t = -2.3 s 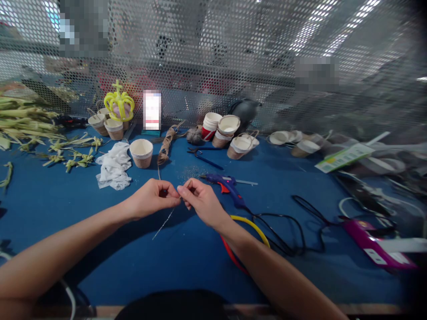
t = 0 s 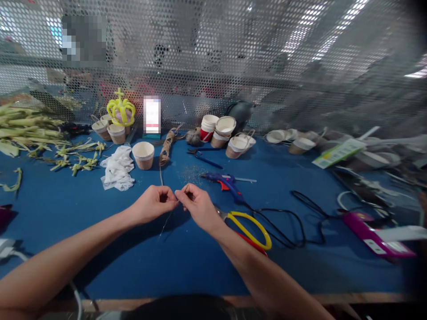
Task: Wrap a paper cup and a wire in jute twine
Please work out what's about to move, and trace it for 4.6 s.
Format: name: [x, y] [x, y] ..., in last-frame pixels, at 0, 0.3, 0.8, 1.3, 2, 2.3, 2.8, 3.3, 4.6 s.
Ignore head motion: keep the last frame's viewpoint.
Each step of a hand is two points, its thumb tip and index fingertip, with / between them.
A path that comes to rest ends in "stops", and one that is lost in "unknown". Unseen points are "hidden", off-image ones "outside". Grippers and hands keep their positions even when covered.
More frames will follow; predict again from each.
thin metal wire: [171, 212] [172, 209] [172, 207] [172, 209] [177, 188] [176, 187] [180, 186] [174, 203] [172, 202]
jute twine strand: [161, 177] [161, 176] [161, 176] [162, 175] [168, 176] [171, 175] [169, 174] [165, 174] [163, 173]
left hand: [179, 202]/[171, 206] [179, 197]/[171, 203] [178, 198]/[170, 203] [178, 198]/[169, 203] [193, 227]/[212, 222] [193, 229]/[199, 228] [185, 214]/[180, 213] [180, 197]/[175, 197] [177, 194]/[172, 199]
right hand: [176, 191]/[180, 200] [174, 191]/[177, 195] [174, 191]/[179, 196] [173, 192]/[178, 197] [172, 192]/[179, 195] [171, 196]/[176, 198] [176, 186]/[182, 192] [178, 188]/[184, 194] [176, 185]/[180, 191]

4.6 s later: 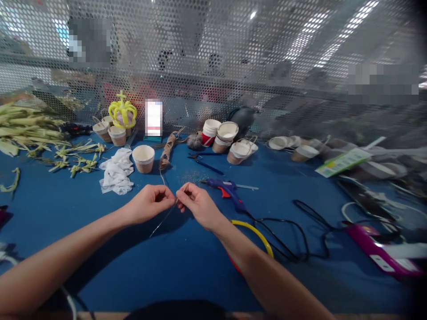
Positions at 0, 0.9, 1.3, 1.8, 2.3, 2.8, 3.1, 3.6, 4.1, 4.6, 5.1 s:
thin metal wire: [171, 210] [171, 214] [172, 216] [172, 215] [172, 212] [171, 214] [171, 215] [172, 217] [173, 217] [173, 201] [173, 201]
left hand: [176, 201]/[171, 206] [178, 203]/[167, 208] [179, 203]/[167, 209] [176, 203]/[173, 207] [177, 204]/[167, 209] [177, 205]/[171, 209] [177, 205]/[171, 209] [179, 206]/[173, 209] [181, 204]/[173, 207] [176, 195]/[170, 197] [178, 195]/[171, 198]
right hand: [175, 192]/[179, 198] [173, 195]/[177, 201] [172, 195]/[178, 201] [176, 193]/[180, 199] [172, 195]/[178, 201] [175, 193]/[179, 199] [174, 194]/[179, 200] [178, 190]/[179, 199] [179, 191]/[180, 199] [164, 208]/[168, 212] [163, 210]/[165, 213]

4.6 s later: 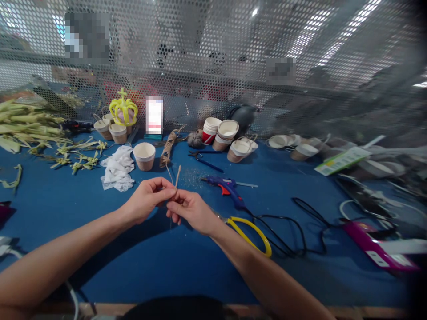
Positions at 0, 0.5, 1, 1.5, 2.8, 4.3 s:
thin metal wire: [174, 196] [174, 197] [175, 204] [173, 206] stops
left hand: [178, 191]/[171, 193] [179, 191]/[172, 193] [182, 197]/[172, 202] [177, 198]/[172, 202] [179, 203]/[172, 205] [175, 201]/[171, 204]
right hand: [165, 203]/[169, 207] [164, 205]/[166, 208] [177, 191]/[178, 194] stops

